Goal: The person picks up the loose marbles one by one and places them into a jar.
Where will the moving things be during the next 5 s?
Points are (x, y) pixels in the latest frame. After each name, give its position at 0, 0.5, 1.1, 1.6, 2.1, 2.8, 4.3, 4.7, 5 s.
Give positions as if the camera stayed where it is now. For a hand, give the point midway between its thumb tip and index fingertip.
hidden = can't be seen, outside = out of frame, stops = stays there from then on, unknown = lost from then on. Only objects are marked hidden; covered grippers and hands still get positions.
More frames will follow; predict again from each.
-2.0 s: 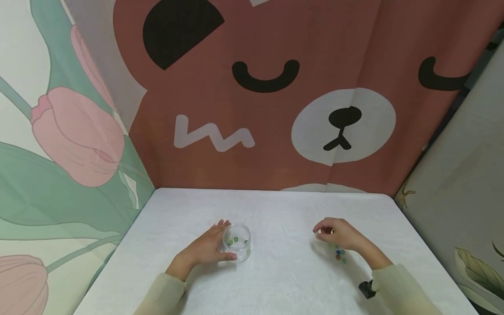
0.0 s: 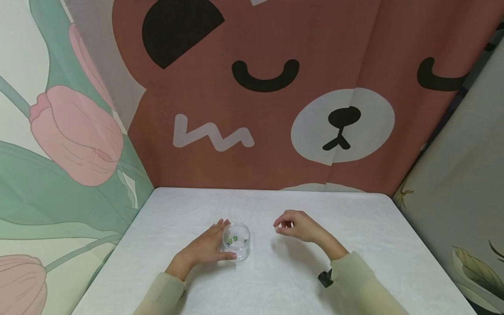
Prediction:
pale glass marble: (276, 227) (263, 227) (251, 228) (244, 230) (240, 232) hidden (245, 256) stops
right hand: (278, 230) (265, 230) (253, 231) (245, 233) (242, 235) (242, 233) (291, 222) (305, 221) (314, 221)

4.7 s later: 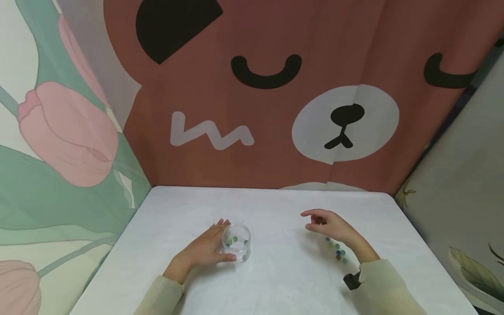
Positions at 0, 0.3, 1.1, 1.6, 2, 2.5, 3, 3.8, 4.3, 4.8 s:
light blue glass marble: (328, 239) (328, 239) (328, 239) (328, 239) (328, 239) (328, 239) (328, 239) (327, 239) (326, 229) (323, 224)
right hand: (306, 222) (315, 222) (330, 227) (332, 231) (331, 238) (330, 239) (330, 241) (329, 240) (329, 231) (325, 226)

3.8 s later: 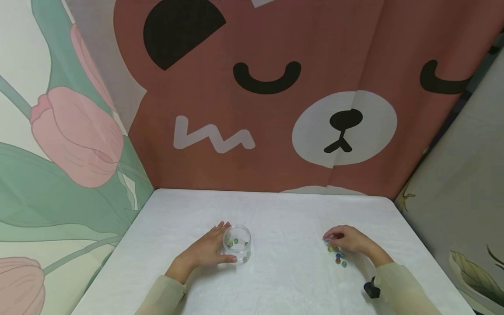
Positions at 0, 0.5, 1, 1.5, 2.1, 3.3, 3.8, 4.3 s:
light blue glass marble: (327, 242) (326, 231) (322, 226) (315, 226) (299, 226) (265, 231) (251, 233) (243, 236)
right hand: (329, 242) (328, 234) (324, 228) (316, 227) (301, 228) (266, 233) (252, 235) (245, 238)

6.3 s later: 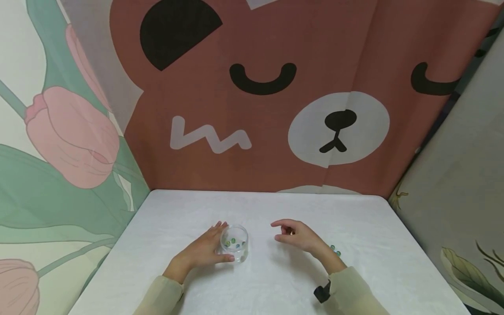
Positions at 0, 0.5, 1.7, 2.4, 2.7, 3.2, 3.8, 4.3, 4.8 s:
teal glass marble: (338, 254) (338, 254) (338, 254) (338, 254) (338, 254) (338, 254) (338, 252) (337, 250) (335, 240)
right hand: (275, 233) (298, 232) (331, 240) (337, 245) (337, 248) (340, 250) (343, 256) (341, 250) (338, 241)

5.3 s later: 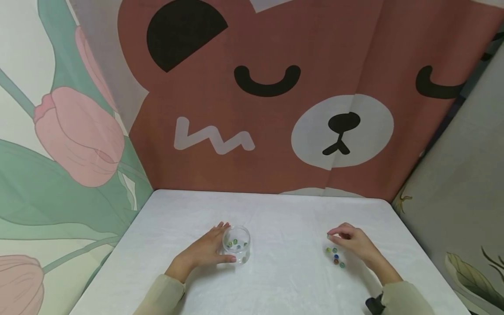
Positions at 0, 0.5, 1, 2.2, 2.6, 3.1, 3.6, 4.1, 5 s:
teal glass marble: (328, 235) (317, 233) (300, 231) (266, 229) (253, 229) (244, 229) (243, 235) (242, 242) (242, 242)
right hand: (331, 236) (319, 234) (302, 233) (268, 232) (256, 231) (245, 231) (246, 230) (264, 231) (313, 235)

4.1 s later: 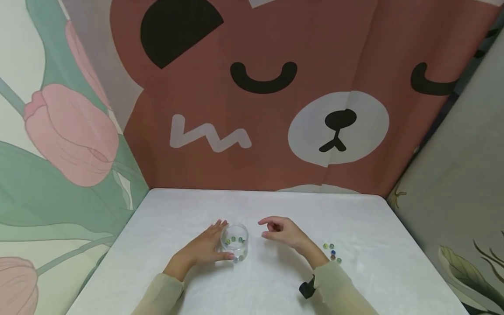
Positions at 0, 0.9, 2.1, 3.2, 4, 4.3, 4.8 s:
green glass marble: (339, 260) (339, 260) (339, 260) (339, 260) (335, 251) (331, 247) (320, 240)
right hand: (262, 229) (310, 231) (344, 254) (342, 260) (338, 251) (333, 248) (321, 241)

